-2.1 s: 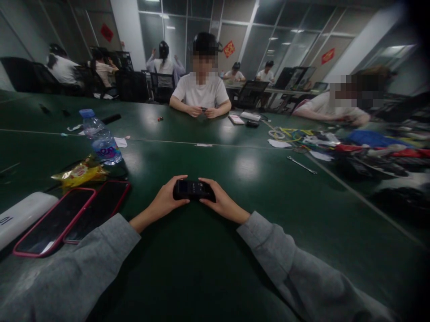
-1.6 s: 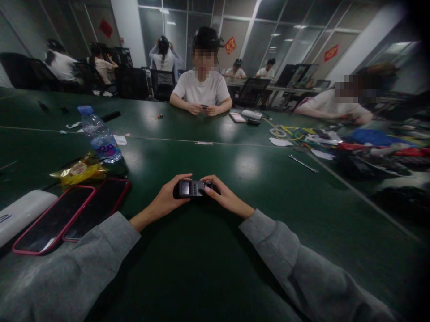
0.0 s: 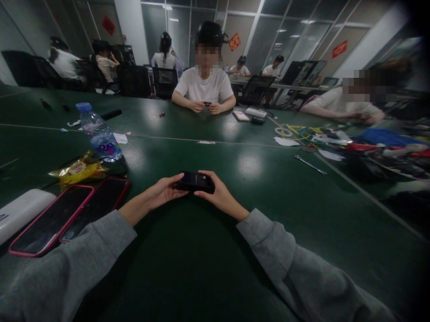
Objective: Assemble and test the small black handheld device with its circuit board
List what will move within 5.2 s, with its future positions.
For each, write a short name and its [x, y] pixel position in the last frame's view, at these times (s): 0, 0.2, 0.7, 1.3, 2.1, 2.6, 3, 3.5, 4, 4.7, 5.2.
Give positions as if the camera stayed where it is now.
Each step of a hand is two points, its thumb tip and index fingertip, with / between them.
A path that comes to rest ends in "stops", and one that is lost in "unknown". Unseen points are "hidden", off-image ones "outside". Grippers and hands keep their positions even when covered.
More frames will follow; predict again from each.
black device casing: [197, 182] [197, 181] [203, 173] [211, 171] [200, 180] [201, 180] [200, 179] [197, 181] [194, 179] stops
right hand: [197, 194]/[199, 173] [198, 191]/[200, 175] [206, 183]/[210, 170] [211, 179]/[219, 167] [201, 191]/[204, 173] [200, 191]/[204, 173] [201, 190]/[204, 174] [200, 191]/[201, 174] [210, 176]/[207, 169] stops

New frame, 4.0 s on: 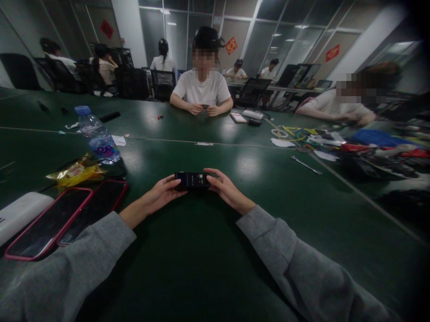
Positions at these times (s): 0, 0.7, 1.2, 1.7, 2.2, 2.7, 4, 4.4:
right hand: [208, 177]/[205, 170] [209, 176]/[206, 171] [208, 179]/[205, 172] [207, 184]/[204, 173] [207, 186]/[205, 173] [201, 191]/[204, 171] [200, 194]/[201, 177] [199, 194]/[200, 175]

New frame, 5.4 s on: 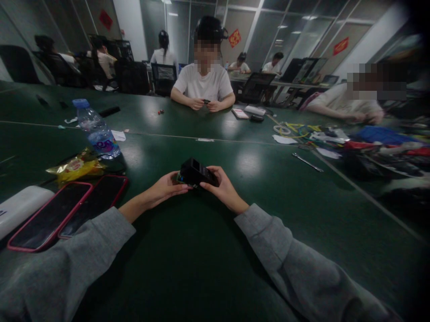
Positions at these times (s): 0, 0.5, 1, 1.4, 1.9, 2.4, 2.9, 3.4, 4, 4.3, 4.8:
black device casing: [199, 174] [198, 175] [215, 160] [214, 162] [214, 162] [214, 160] [198, 173] [199, 171] [198, 174] [197, 175] [192, 178]
left hand: [186, 188]/[187, 172] [188, 186]/[185, 173] [186, 187]/[184, 174] [186, 188]/[185, 174] [186, 188]/[187, 174] [186, 187]/[186, 174] [185, 188]/[186, 174] [186, 186]/[186, 175] [186, 186]/[187, 174] [184, 187]/[185, 174] [181, 179]/[186, 172]
right hand: [202, 184]/[206, 170] [201, 187]/[206, 171] [218, 170]/[220, 163] [223, 164]/[219, 163] [225, 162]/[217, 165] [221, 166]/[219, 160] [205, 182]/[205, 163] [206, 180]/[207, 163] [204, 183]/[204, 166] [202, 187]/[203, 168] [204, 182]/[203, 170]

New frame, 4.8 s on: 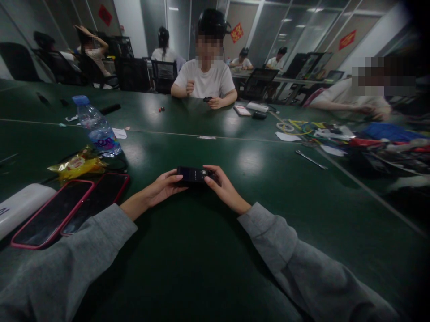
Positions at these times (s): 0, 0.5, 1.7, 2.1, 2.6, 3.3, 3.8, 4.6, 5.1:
black device casing: [193, 176] [195, 176] [199, 173] [199, 177] [196, 180] [199, 179] [199, 179] [202, 178] [202, 181]
left hand: [182, 176]/[187, 169] [182, 179]/[186, 166] [184, 176]/[184, 168] [191, 188]/[186, 168] [192, 193]/[188, 172] [191, 187]/[188, 171] stops
right hand: [206, 180]/[204, 168] [211, 175]/[206, 168] [213, 173]/[209, 168] [215, 173]/[210, 168] [213, 176]/[208, 170] [214, 174]/[209, 169] [202, 192]/[205, 170] stops

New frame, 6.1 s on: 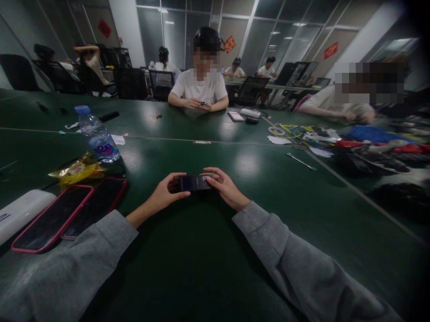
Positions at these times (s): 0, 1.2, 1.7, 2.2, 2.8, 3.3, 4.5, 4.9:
left hand: [188, 194]/[186, 176] [180, 178]/[181, 172] [176, 178]/[178, 169] [178, 177]/[186, 175] [179, 177]/[188, 177] [177, 173]/[189, 179] [173, 175]/[183, 175] [176, 178]/[183, 175]
right hand: [208, 178]/[206, 170] [208, 178]/[205, 172] [208, 177]/[206, 172] [207, 177]/[204, 173] [197, 193]/[198, 170] [198, 190]/[199, 175] [212, 172]/[202, 172] [206, 179]/[203, 171]

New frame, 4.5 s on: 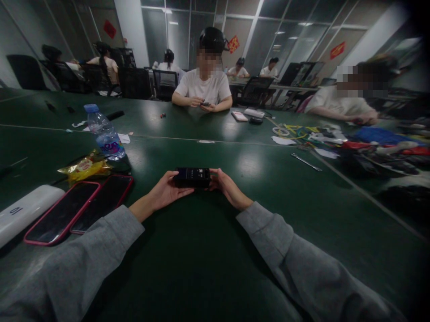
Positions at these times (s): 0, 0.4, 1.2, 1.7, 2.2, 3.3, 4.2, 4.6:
right hand: [217, 171]/[207, 171] [212, 177]/[208, 170] [213, 177]/[210, 170] [214, 177]/[210, 170] [215, 177]/[211, 170] [205, 188]/[206, 173] stops

